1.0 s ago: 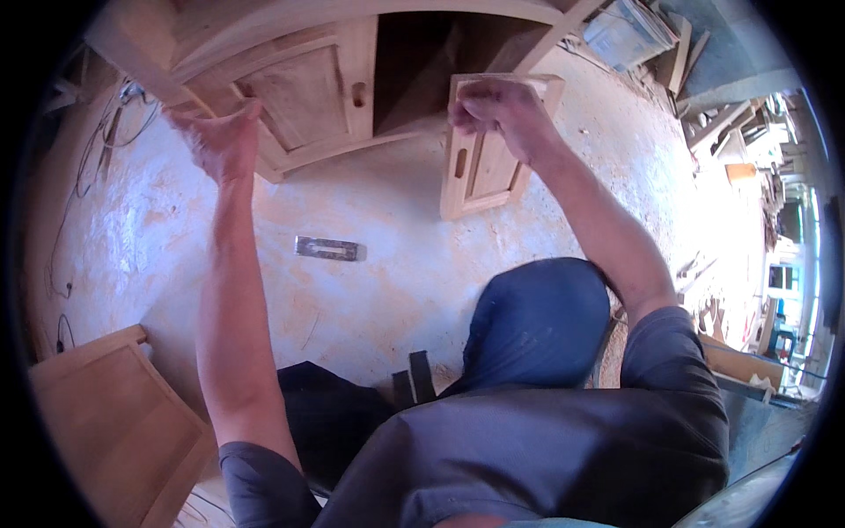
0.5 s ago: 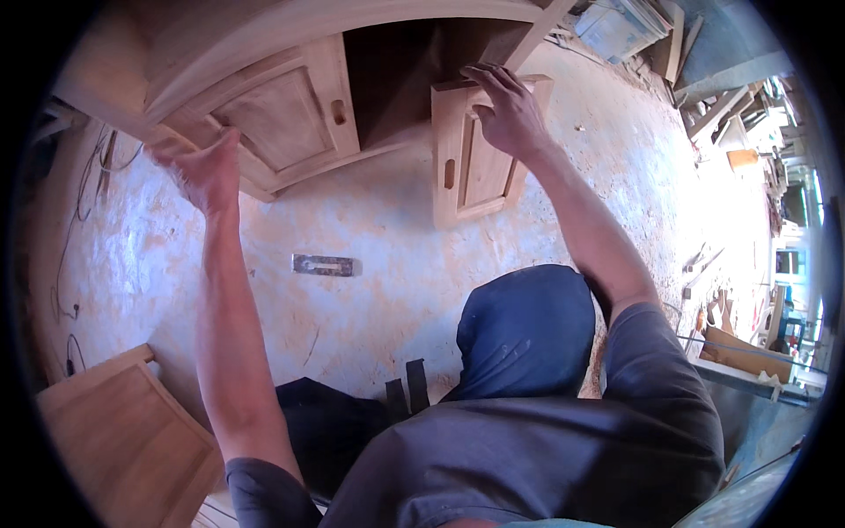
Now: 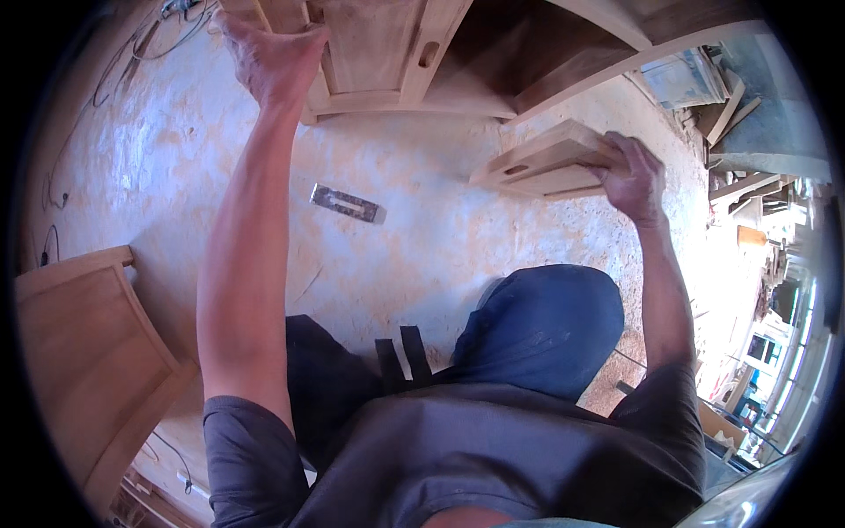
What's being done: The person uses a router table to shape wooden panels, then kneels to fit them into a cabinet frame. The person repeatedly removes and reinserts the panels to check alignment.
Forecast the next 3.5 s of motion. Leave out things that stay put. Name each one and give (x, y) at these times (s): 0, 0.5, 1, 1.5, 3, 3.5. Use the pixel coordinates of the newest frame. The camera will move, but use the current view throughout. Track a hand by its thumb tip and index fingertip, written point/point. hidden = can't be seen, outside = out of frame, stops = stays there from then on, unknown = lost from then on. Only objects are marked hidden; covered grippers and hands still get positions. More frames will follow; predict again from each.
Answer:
wooden cabinet door panel with recessed handle: (552, 165) (519, 62) (503, 60) (517, 63) (512, 59) (505, 63)
left hand: (321, 27)/(221, 21) (320, 25)/(223, 19) (315, 27)/(215, 26) (310, 32)/(207, 32) stops
right hand: (597, 163)/(606, 132) (561, 55)/(568, 17) (535, 54)/(543, 10) (538, 43)/(535, 11) (566, 71)/(592, 81) (557, 76)/(589, 74)

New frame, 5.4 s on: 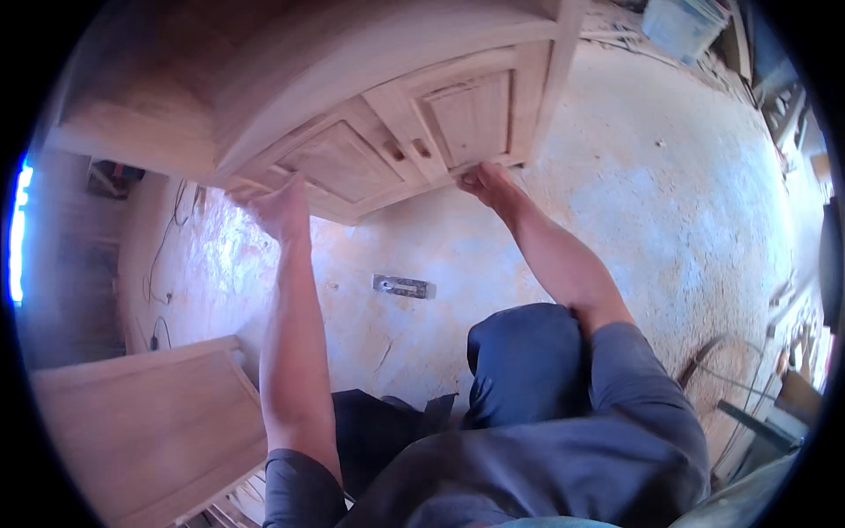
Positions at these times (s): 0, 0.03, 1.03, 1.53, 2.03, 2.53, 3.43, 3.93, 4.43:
wooden cabinet door panel with recessed handle: (462, 119) (442, 127) (465, 112) (462, 113) (467, 119) (452, 107) (466, 113) (466, 120) (428, 146)
left hand: (301, 165)/(234, 188) (292, 174)/(226, 200) (316, 201)/(269, 217) (390, 161)/(389, 152) (393, 158)/(382, 157) (401, 156)/(396, 153) (400, 152)/(399, 162) (393, 157)/(392, 158) (348, 160)/(336, 145)
right hand: (473, 178)/(468, 169) (462, 181)/(457, 170) (410, 195)/(406, 172) (388, 167)/(387, 154) (394, 210)/(382, 183) (395, 140)/(397, 131) (444, 142)/(446, 145) (495, 180)/(498, 179) (436, 111)/(413, 92)

